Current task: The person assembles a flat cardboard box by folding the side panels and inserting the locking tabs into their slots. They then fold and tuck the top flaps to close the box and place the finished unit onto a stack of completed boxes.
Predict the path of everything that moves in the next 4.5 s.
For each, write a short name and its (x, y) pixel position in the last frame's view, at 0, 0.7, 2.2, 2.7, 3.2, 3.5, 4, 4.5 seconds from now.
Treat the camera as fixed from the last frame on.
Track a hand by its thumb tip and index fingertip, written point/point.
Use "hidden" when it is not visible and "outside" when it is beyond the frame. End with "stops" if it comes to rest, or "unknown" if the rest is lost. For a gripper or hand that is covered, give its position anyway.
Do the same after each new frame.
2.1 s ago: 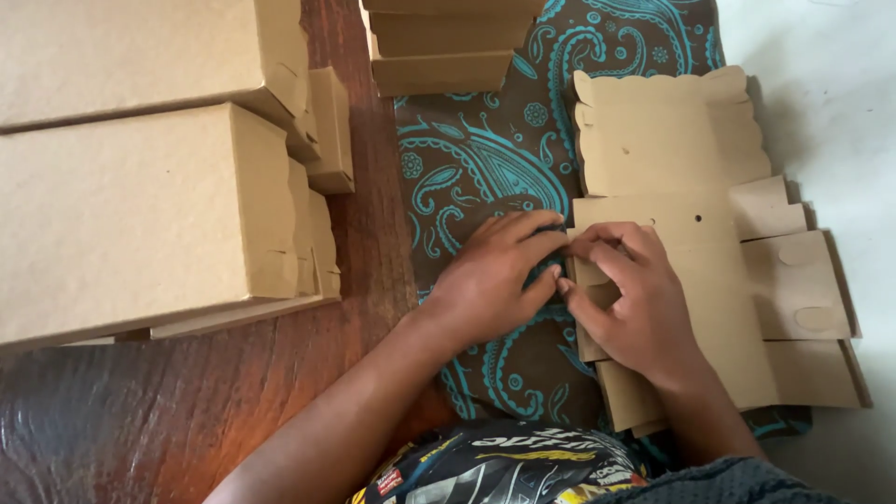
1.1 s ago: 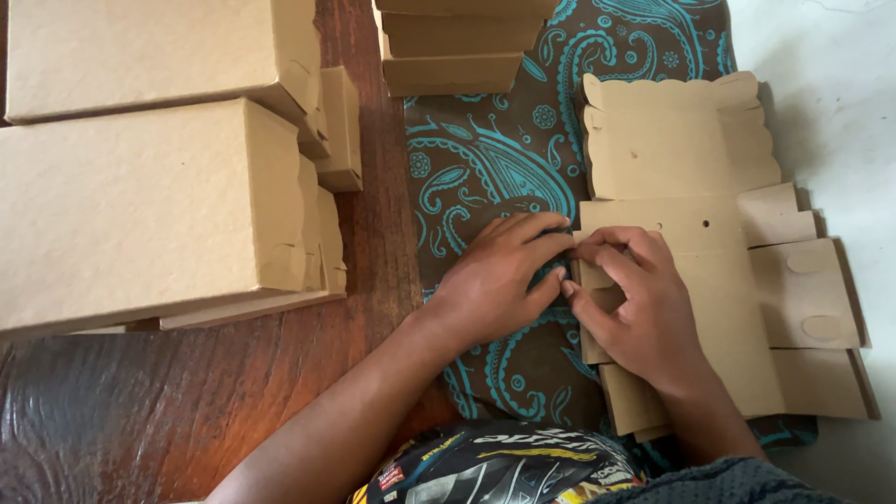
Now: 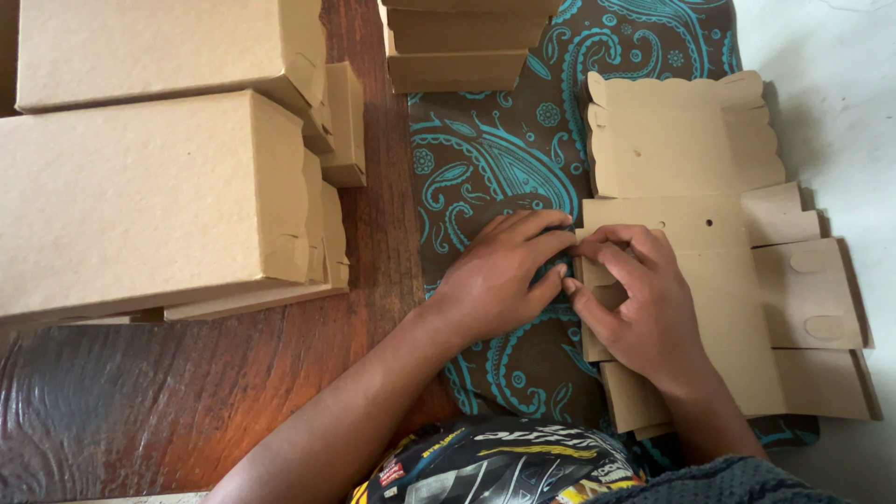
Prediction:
brown die-cut cardboard box blank: (700, 249) (700, 249) hidden hidden hidden (613, 270) (516, 290) (514, 279)
left hand: (560, 270)/(574, 241) (559, 271)/(575, 239) (599, 355)/(613, 313) (600, 353)/(612, 311) (602, 325)/(617, 297) (512, 217)/(510, 182) (438, 180)/(467, 127) (425, 186)/(416, 81)

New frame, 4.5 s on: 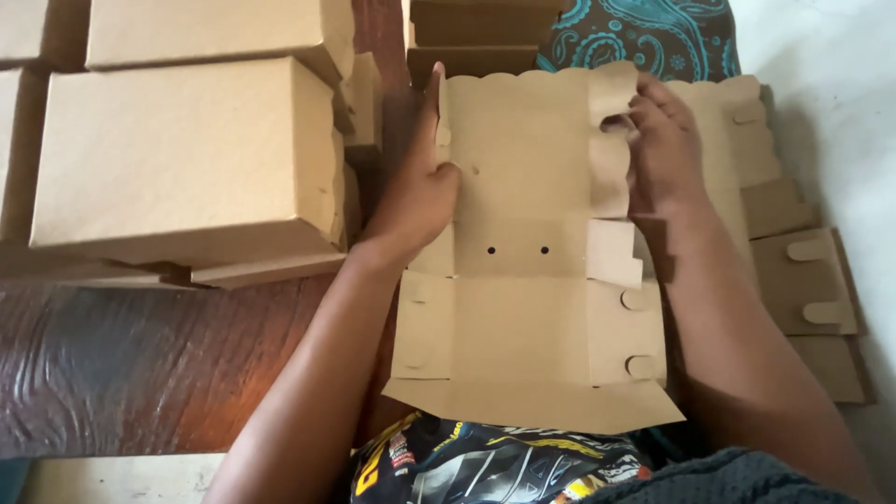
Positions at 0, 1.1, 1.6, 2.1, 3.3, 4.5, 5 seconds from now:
brown die-cut cardboard box blank: (521, 256) (544, 252) (550, 235) (556, 233) (536, 215) (528, 237) (534, 245)
left hand: (439, 164)/(435, 64) (488, 104)/(512, 80) (505, 118)/(528, 113) (515, 94)/(478, 144) (476, 179)/(438, 223) (469, 231)/(485, 232) (456, 229)/(463, 242)
right hand: (628, 101)/(624, 87) (660, 100)/(605, 108) (653, 105)/(621, 116) (661, 104)/(627, 118) (631, 177)/(617, 161) (620, 193)/(598, 184) (587, 245)/(621, 217)

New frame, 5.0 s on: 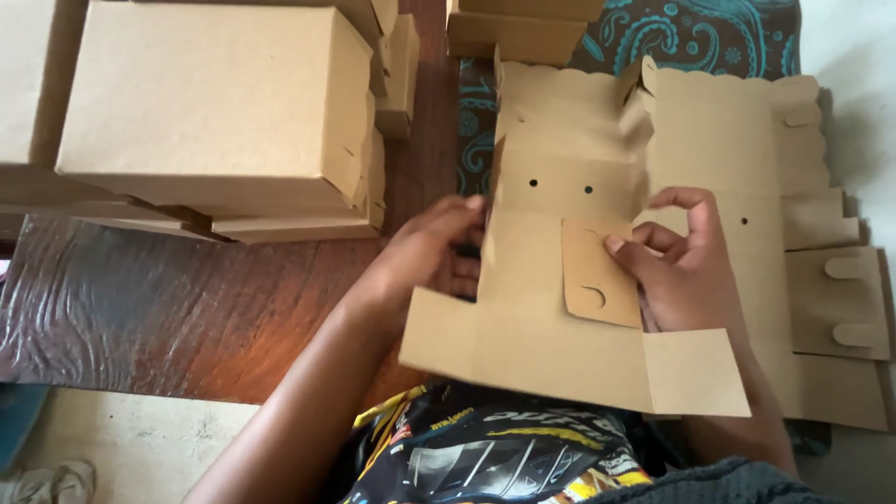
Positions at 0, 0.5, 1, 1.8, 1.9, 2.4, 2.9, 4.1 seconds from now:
brown die-cut cardboard box blank: (560, 231) (554, 235) (554, 236) (543, 220) (544, 217) (544, 216) (542, 219) (536, 231)
left hand: (481, 205)/(486, 220) (474, 351)/(497, 289) (466, 337)/(507, 327) (483, 315)/(496, 294) (480, 305)/(492, 284) (496, 342)/(489, 294) (476, 346)/(492, 292) (487, 266)/(472, 277)
right hand: (615, 236)/(655, 212) (596, 244)/(600, 243) (694, 270)/(687, 269) (567, 336)/(570, 297) (560, 324)/(569, 295) (559, 335)/(551, 296) (558, 340)/(542, 288) (594, 284)/(589, 248)

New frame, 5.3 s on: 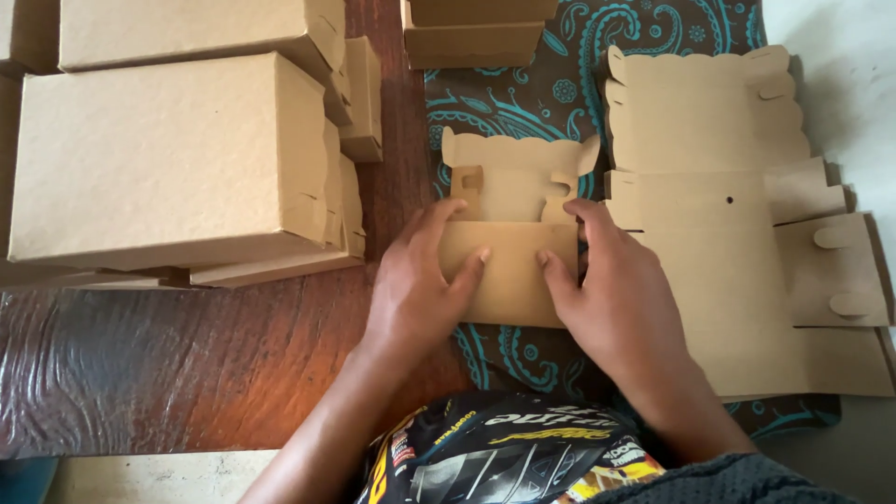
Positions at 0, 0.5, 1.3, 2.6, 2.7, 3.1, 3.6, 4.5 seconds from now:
brown die-cut cardboard box blank: (514, 235) (515, 232) (519, 234) (520, 249) (519, 251) (519, 247) (505, 253) (505, 238)
left hand: (480, 253)/(466, 203) (472, 248)/(481, 183) (485, 248)/(505, 179) (508, 238)/(502, 209) (515, 240)/(501, 216) (502, 296)/(511, 295) (480, 309)/(486, 303) (478, 280)/(470, 276)
right hand: (550, 256)/(572, 213) (550, 245)/(562, 226) (567, 161)/(558, 124) (535, 204)/(527, 175) (535, 204)/(530, 177) (573, 208)/(559, 195) (548, 212)/(535, 213) (516, 245)/(521, 223)

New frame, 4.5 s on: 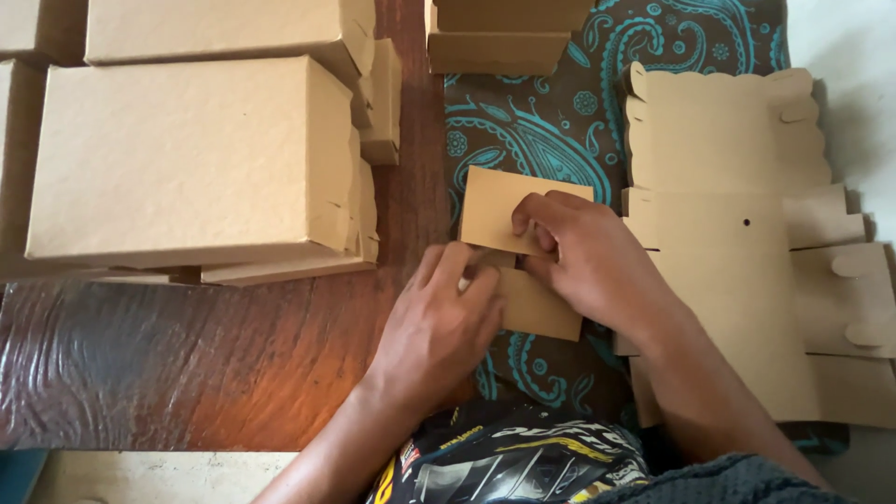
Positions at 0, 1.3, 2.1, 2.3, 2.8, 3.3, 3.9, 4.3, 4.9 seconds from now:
brown die-cut cardboard box blank: (521, 252) (521, 257) (525, 254) (525, 257) (530, 255) (539, 271) (550, 277) (552, 284) (532, 285)
left hand: (492, 294)/(484, 288) (496, 305)/(502, 269) (502, 312)/(507, 285) (505, 326)/(514, 277) (585, 350)/(560, 340) (613, 205)/(632, 144) (605, 171)/(588, 137) (608, 170)/(609, 163) (605, 190)/(597, 201)
right hand: (531, 259)/(537, 238) (525, 270)/(508, 243) (549, 267)/(525, 214) (572, 219)/(557, 174) (585, 172)/(589, 131) (610, 173)/(632, 153) (646, 181)/(654, 168) (611, 191)/(635, 164) (616, 192)/(630, 164)

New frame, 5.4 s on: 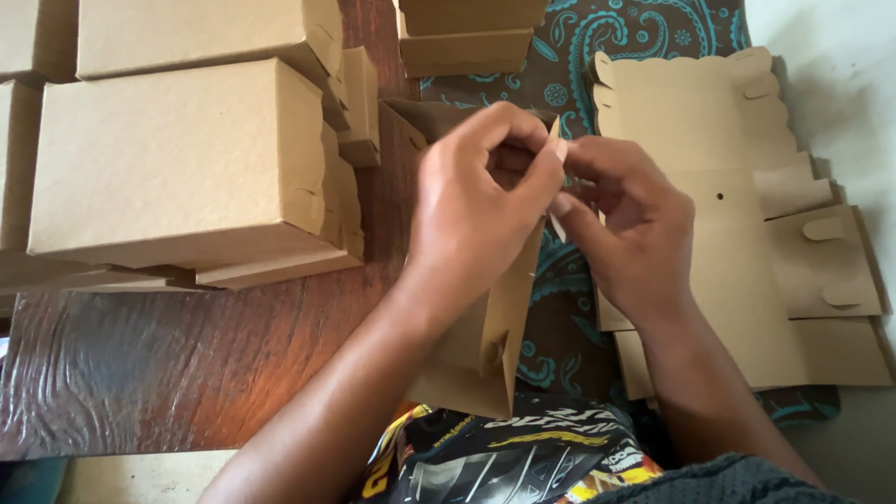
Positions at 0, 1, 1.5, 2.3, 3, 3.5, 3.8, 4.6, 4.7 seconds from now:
brown die-cut cardboard box blank: (504, 259) (468, 254) (466, 255) (460, 255) (462, 222) (476, 221) (488, 217) (499, 214) (499, 212)
left hand: (555, 148)/(550, 170) (584, 185)/(572, 185) (591, 174)/(535, 191) (545, 192)/(538, 198) (509, 293)/(512, 257) (510, 250)/(535, 232) (525, 239)/(547, 224) (572, 247)/(571, 227) (575, 246)/(560, 227)
right hand: (558, 193)/(565, 157) (582, 180)/(578, 170) (582, 173)/(584, 179) (570, 182)/(576, 173) (528, 343)/(515, 292) (504, 317)/(522, 274) (510, 300)/(535, 231) (583, 258)/(584, 244) (572, 271)/(571, 267)

